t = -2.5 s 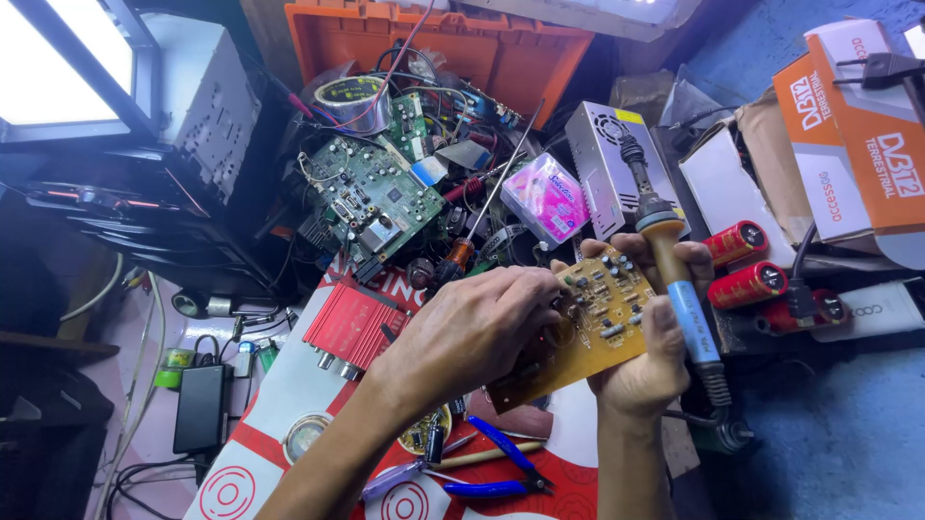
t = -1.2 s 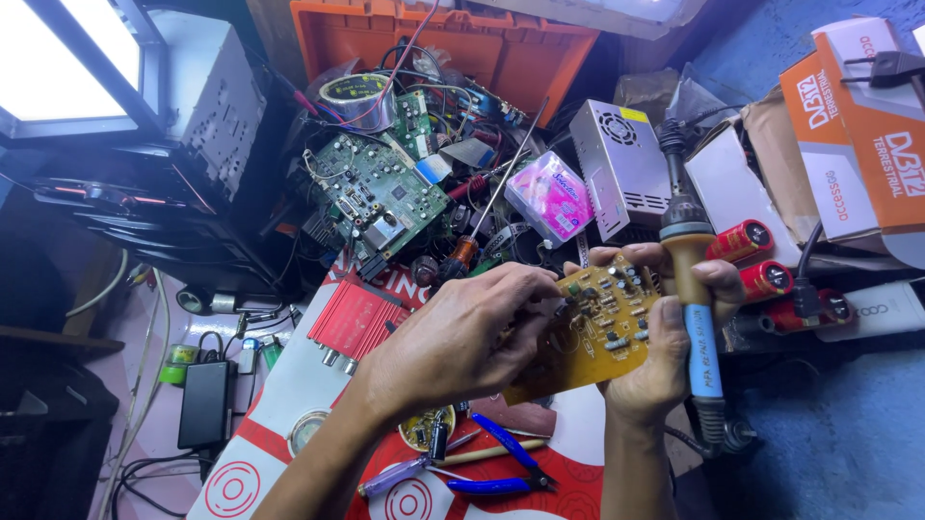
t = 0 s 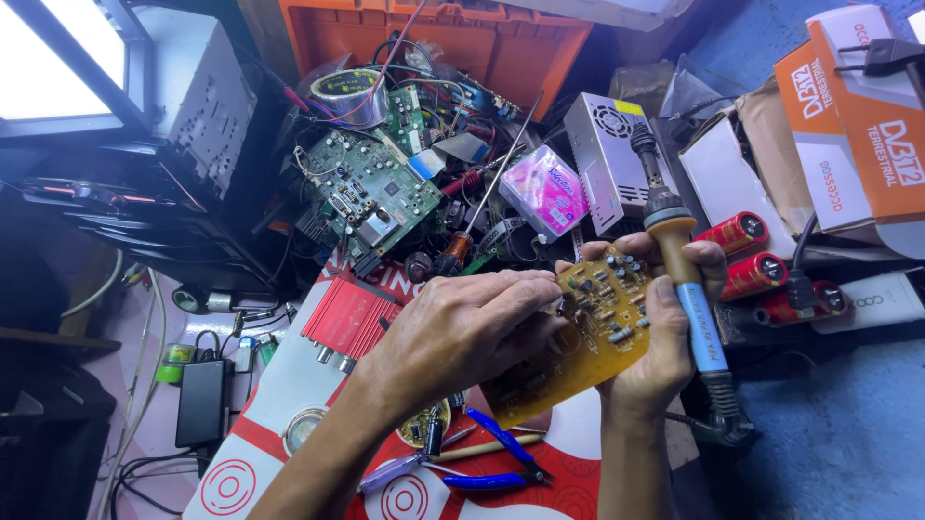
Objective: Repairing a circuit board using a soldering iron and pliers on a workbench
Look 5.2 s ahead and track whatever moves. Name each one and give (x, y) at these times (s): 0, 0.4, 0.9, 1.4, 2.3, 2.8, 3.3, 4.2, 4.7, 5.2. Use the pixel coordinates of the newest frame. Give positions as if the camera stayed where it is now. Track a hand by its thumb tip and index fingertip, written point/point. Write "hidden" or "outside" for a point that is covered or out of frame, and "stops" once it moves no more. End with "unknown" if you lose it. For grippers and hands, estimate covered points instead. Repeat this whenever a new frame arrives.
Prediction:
yellow and green circuit board: (574, 335) (566, 336) (574, 339) (574, 345) (616, 316) (616, 310) (589, 313) (595, 303) (584, 301) (588, 298)
soldering iron with blue and tan handle: (678, 260) (672, 256) (714, 291) (715, 295) (761, 312) (771, 310) (733, 308) (741, 328) (721, 341) (723, 337)
blue-handled cutting pliers: (506, 461) (506, 461) (506, 461) (520, 468) (497, 274) (518, 311) (530, 308) (540, 303) (543, 306) (543, 310)
left hand: (555, 325)/(555, 296) (547, 319)/(551, 290) (457, 407)/(473, 407) (502, 486)/(500, 487) (513, 289)/(553, 281) (503, 363)/(501, 329) (504, 355)/(513, 323) (518, 349)/(529, 321) (539, 341)/(523, 328) (549, 338)/(519, 338)
right hand: (660, 288)/(692, 252) (650, 290)/(682, 253) (679, 299)/(718, 283) (684, 305)/(716, 283) (721, 360)/(754, 323) (733, 361)/(768, 325) (700, 363)/(727, 326) (681, 399)/(731, 344) (640, 401)/(693, 365) (654, 397)/(706, 356)

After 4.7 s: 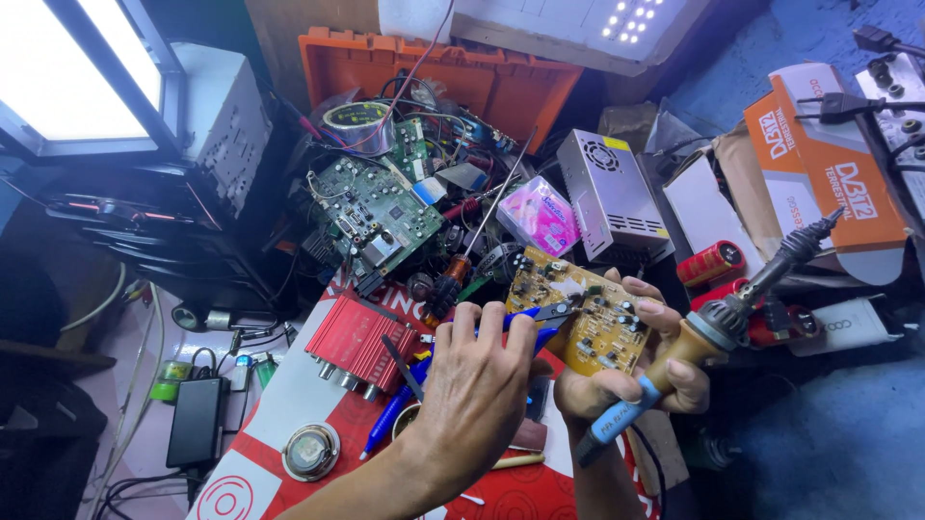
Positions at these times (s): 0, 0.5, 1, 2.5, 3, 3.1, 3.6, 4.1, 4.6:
soldering iron with blue and tan handle: (697, 347) (699, 343) (687, 338) (678, 329) (674, 321) (674, 319) (672, 326) (650, 327) (660, 309)
left hand: (534, 353)/(520, 340) (543, 350)/(516, 349) (530, 354)/(515, 342) (518, 335)/(506, 344) (544, 345)/(504, 346) (538, 343)/(505, 342) (545, 366)/(520, 340) (545, 350)/(520, 345) (532, 333)/(514, 341)
right hand: (628, 401)/(674, 370) (640, 398)/(685, 361) (633, 400)/(677, 359) (625, 392)/(664, 345) (631, 380)/(662, 339) (628, 380)/(663, 339) (617, 380)/(655, 342) (603, 383)/(638, 344) (625, 368)/(653, 327)

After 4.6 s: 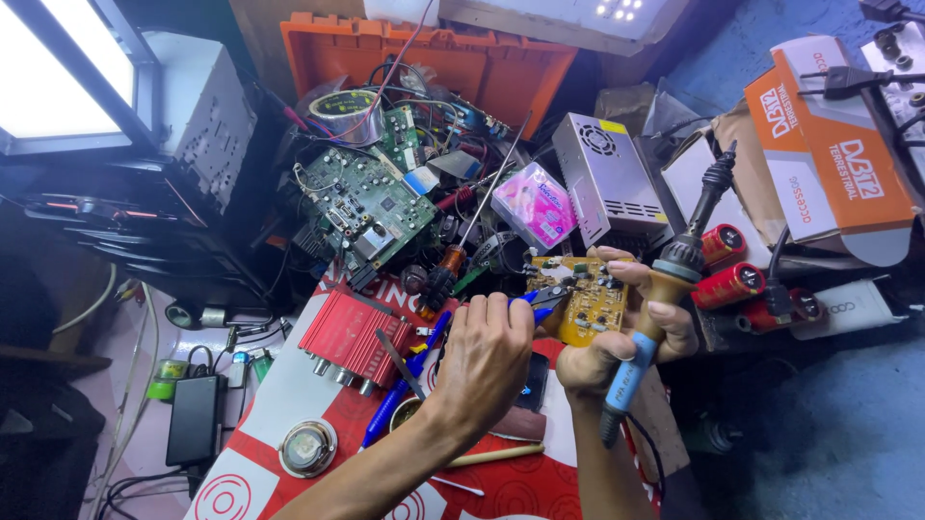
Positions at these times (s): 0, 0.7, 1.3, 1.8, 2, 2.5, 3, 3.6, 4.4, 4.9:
yellow and green circuit board: (575, 299) (571, 301) (572, 299) (570, 308) (572, 313) (568, 319) (569, 326) (563, 332) (590, 313) (590, 326)
soldering iron with blue and tan handle: (663, 296) (655, 300) (660, 294) (682, 285) (677, 282) (658, 279) (645, 271) (651, 267) (715, 277) (714, 305)
blue-handled cutting pliers: (532, 305) (525, 306) (527, 305) (493, 281) (501, 285) (529, 315) (530, 311) (499, 300) (542, 482) (505, 300)
left hand: (532, 322)/(515, 330) (535, 341)/(503, 312) (544, 346)/(512, 298) (519, 301)/(505, 264) (526, 302)/(511, 262) (545, 324)/(548, 288) (533, 322)/(546, 289) (501, 313)/(513, 273) (549, 467)/(529, 450) (522, 322)/(510, 296)
right hand: (628, 357)/(656, 314) (616, 359)/(646, 315) (621, 351)/(652, 311) (702, 339)/(662, 267) (708, 342)/(642, 263) (679, 328)/(667, 272) (667, 312)/(658, 267) (690, 311)/(663, 261) (745, 320)/(684, 261) (703, 391)/(722, 312)

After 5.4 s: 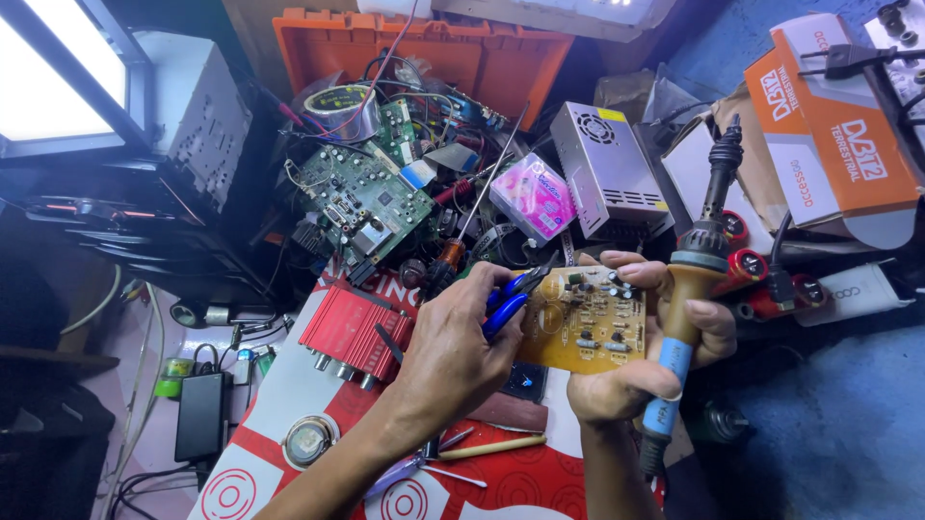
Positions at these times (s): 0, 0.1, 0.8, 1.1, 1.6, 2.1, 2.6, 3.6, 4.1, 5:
yellow and green circuit board: (575, 318) (575, 318) (575, 310) (597, 297) (576, 310) (578, 321) (561, 326) (519, 323) (504, 305) (515, 308)
soldering iron with blue and tan handle: (691, 293) (691, 286) (686, 257) (724, 256) (694, 251) (675, 264) (659, 267) (628, 258) stops
blue-handled cutting pliers: (509, 299) (509, 300) (484, 333) (530, 448) (539, 463) (523, 485) stops
left hand: (519, 315)/(515, 284) (517, 321)/(515, 283) (486, 375)/(486, 321) (562, 459)/(541, 443) (568, 482)/(554, 474) (571, 387)/(535, 292) (556, 401)/(532, 297) (518, 284)/(524, 293) (518, 288)/(531, 286) (523, 285)/(538, 281)
right hand: (671, 400)/(692, 313) (680, 383)/(700, 304) (738, 306)/(668, 247) (765, 319)/(740, 253) (747, 313)/(704, 246) (723, 328)/(689, 256) (696, 318)/(669, 255) (583, 279)/(637, 244) (538, 296)/(634, 247) (549, 297)/(627, 245)

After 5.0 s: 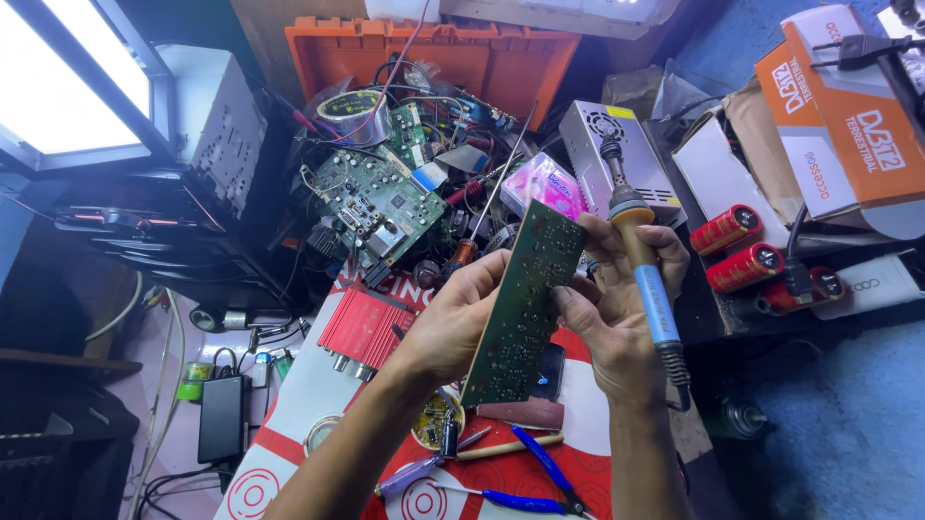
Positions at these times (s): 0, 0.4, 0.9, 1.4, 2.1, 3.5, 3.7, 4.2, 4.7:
yellow and green circuit board: (526, 303) (505, 280) (486, 260) (482, 255) (482, 252) (464, 244) (457, 242) (465, 249) (466, 254)
soldering iron with blue and tan handle: (637, 246) (718, 261) (711, 271) (665, 260) (632, 275) (565, 337) (548, 335) (547, 356) (536, 360)
left hand: (533, 280)/(548, 276) (511, 267)/(533, 263) (491, 250)/(496, 245) (487, 241)/(492, 224) (472, 248)/(477, 236) (468, 249)/(473, 243) (480, 247)/(485, 239) (469, 245)/(473, 233) (466, 242)/(475, 234)
right hand: (559, 292)/(638, 238) (751, 271)/(726, 241) (774, 277)/(710, 272) (684, 265)/(673, 258) (654, 260)/(628, 262) (566, 339)/(582, 335) (544, 341)/(562, 337) (545, 357)/(561, 353) (532, 367)/(549, 364)

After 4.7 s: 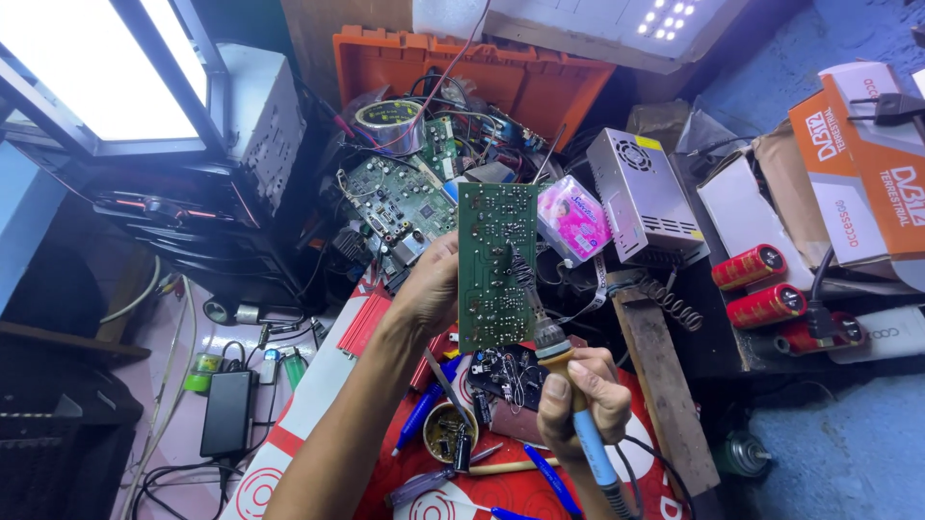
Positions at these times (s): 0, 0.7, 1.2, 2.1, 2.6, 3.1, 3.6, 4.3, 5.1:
yellow and green circuit board: (499, 266) (508, 273) (505, 270) (501, 267) (503, 272) (507, 274) (504, 271) (500, 265) (535, 331)
soldering iron with blue and tan handle: (565, 376) (667, 328) (635, 357) (607, 367) (610, 374) (613, 374) (612, 370) (608, 360) (600, 402)
left hand: (501, 253)/(509, 247) (509, 264)/(514, 258) (508, 258)/(510, 248) (504, 257)/(507, 249) (507, 262)/(512, 253) (510, 261)/(515, 254) (508, 258)/(512, 250) (504, 249)/(509, 241) (532, 303)/(527, 312)
right hand: (560, 382)/(577, 381) (681, 317)/(671, 338) (651, 358)/(657, 355) (606, 381)/(625, 369) (613, 388)/(630, 378) (618, 388)/(633, 378) (618, 383)/(636, 374) (618, 368)/(630, 360) (602, 411)/(606, 402)

